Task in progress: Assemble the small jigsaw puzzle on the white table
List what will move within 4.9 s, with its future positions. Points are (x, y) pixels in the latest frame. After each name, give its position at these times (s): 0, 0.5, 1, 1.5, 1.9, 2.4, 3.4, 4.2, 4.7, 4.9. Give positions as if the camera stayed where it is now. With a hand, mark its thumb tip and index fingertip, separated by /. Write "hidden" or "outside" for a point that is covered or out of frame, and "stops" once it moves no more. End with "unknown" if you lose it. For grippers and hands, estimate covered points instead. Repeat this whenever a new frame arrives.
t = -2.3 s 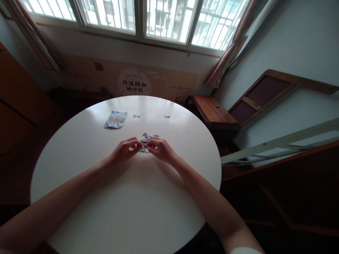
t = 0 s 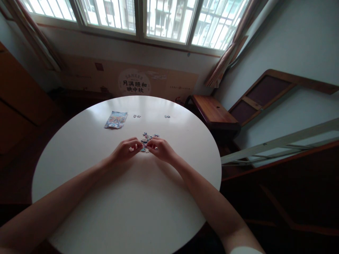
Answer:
small light jigsaw piece: (145, 144) (145, 144) (145, 144) (145, 144) (145, 144) (151, 141) (167, 134) (173, 123) (172, 117) (171, 117)
right hand: (148, 148)/(147, 149) (148, 148)/(147, 149) (148, 148)/(147, 149) (148, 148)/(147, 149) (148, 148)/(147, 149) (152, 143)/(151, 144) (168, 137)/(166, 138) (168, 128)/(174, 122) (167, 123)/(173, 117) (167, 123)/(173, 117)

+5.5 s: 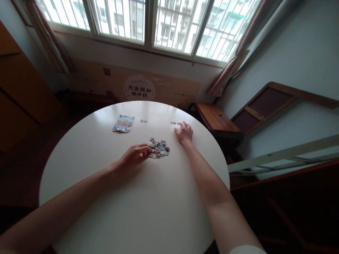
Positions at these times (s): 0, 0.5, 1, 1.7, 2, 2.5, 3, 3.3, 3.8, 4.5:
left hand: (151, 153)/(152, 155) (145, 146)/(146, 145) (149, 154)/(149, 153) stops
right hand: (176, 128)/(180, 124) (172, 138)/(170, 137) (169, 144)/(167, 143) (168, 145)/(167, 144) stops

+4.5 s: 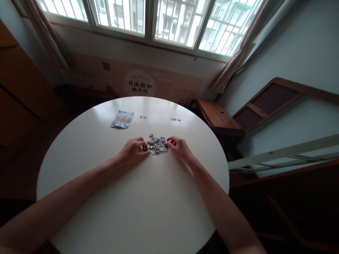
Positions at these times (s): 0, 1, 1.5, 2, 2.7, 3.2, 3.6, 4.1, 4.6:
small dark jigsaw piece: (166, 145) (166, 145) (166, 145) (166, 145) (166, 145) (166, 143) (166, 142) (155, 145) (152, 146)
right hand: (168, 143)/(166, 143) (165, 145)/(167, 144) (167, 145)/(170, 146) (165, 147)/(169, 145) (166, 146)/(169, 145) (167, 144)/(168, 143) (167, 143)/(167, 141) (156, 149)/(154, 145) (154, 151)/(152, 146)

